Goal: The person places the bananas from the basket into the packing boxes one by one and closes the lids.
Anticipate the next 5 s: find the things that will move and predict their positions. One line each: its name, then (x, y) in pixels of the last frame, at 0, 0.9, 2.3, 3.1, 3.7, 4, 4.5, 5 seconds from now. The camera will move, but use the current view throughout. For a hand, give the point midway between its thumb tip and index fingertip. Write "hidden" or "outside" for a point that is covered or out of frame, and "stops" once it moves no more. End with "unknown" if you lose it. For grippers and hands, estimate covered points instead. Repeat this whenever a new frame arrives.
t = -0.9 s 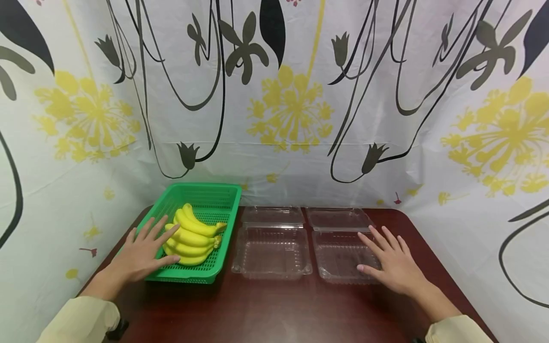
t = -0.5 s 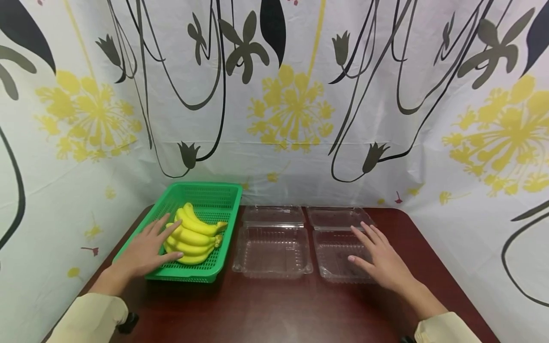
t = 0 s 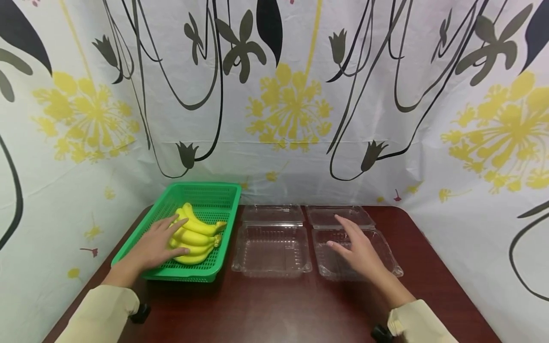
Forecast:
yellow banana bunch: (199, 225) (199, 225) (202, 231) (204, 233) (206, 221) (207, 215) (222, 212) (249, 213)
left hand: (192, 235) (194, 233) (198, 229) (206, 233) (210, 220) (212, 214) (227, 209) (253, 211)
right hand: (336, 230) (303, 232) (299, 244) (299, 246) (300, 247) (301, 250) stops

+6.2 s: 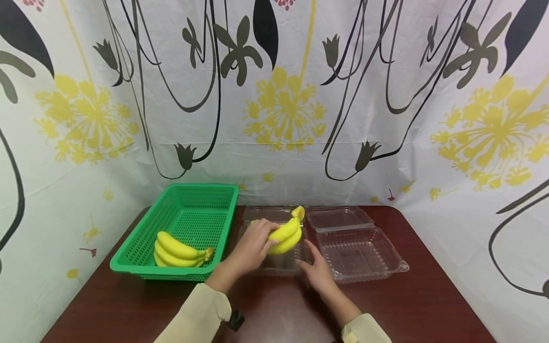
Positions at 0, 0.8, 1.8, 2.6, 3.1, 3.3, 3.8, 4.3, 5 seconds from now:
yellow banana bunch: (281, 237) (281, 246) (275, 247) (269, 245) stops
left hand: (284, 235) (292, 247) (283, 247) (256, 252) (248, 254) stops
right hand: (306, 250) (308, 251) (308, 247) (310, 227) (310, 219) (311, 215) (313, 211) (319, 209) (326, 207)

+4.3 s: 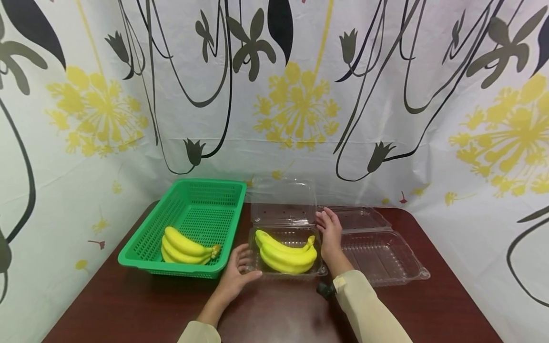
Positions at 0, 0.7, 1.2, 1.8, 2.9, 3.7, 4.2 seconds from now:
left hand: (259, 258) (257, 254) (255, 253) (257, 255) (257, 247) (258, 242) (258, 240)
right hand: (329, 210) (337, 208) (340, 226) (329, 246) (326, 247) (324, 242) (324, 240)

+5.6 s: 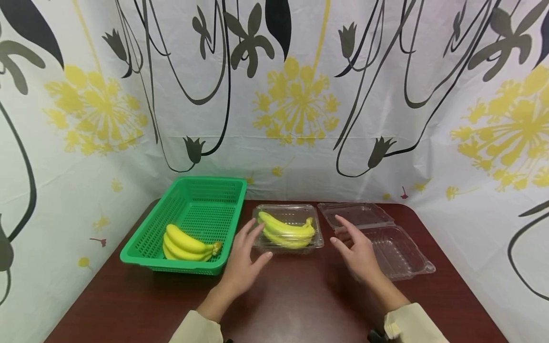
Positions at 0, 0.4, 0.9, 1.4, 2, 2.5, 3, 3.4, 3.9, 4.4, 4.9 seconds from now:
yellow banana bunch: (188, 246) (188, 246) (188, 246) (188, 246) (188, 246) (191, 248) (188, 248) (185, 244) (193, 227) (208, 217) (224, 213)
clear plastic clamshell box: (380, 245) (380, 245) (380, 245) (380, 245) (380, 245) (380, 245) (371, 248) (370, 249) (363, 250) (355, 249) (350, 247)
left hand: (273, 238) (257, 231) (226, 227) (203, 230) (195, 235) (190, 242) (186, 245) (186, 237) (192, 218) (203, 211) (221, 208)
right hand: (338, 227) (354, 229) (371, 228) (387, 227) (399, 230) (407, 238) (411, 245) (408, 245) (401, 245) (394, 245) (389, 244)

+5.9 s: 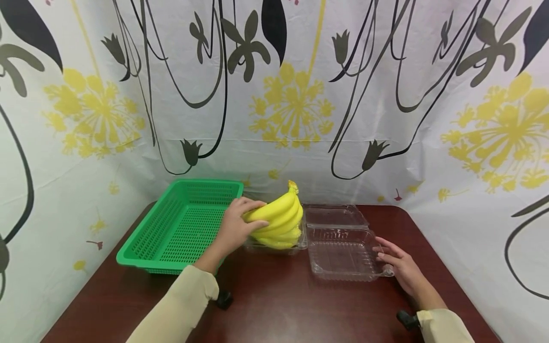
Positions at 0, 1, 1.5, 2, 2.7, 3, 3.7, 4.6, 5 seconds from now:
yellow banana bunch: (276, 214) (331, 222) (345, 239) (348, 254) (346, 256) stops
left hand: (273, 214) (322, 219) (340, 238) (348, 252) (339, 250) (327, 253) (317, 257) (321, 262) (320, 262)
right hand: (383, 246) (382, 246) (383, 246) (382, 246) (382, 247) (382, 247) (386, 228) (378, 215) (386, 212)

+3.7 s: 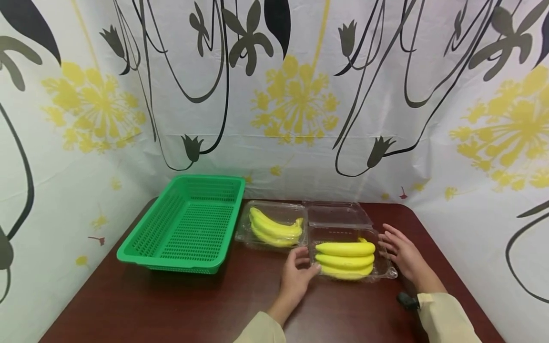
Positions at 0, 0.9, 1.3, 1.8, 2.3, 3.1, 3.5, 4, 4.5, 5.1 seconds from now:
right hand: (391, 228) (383, 213) (392, 211) (405, 210) (411, 219) (405, 229) (400, 245) (401, 253) (397, 254) (396, 254)

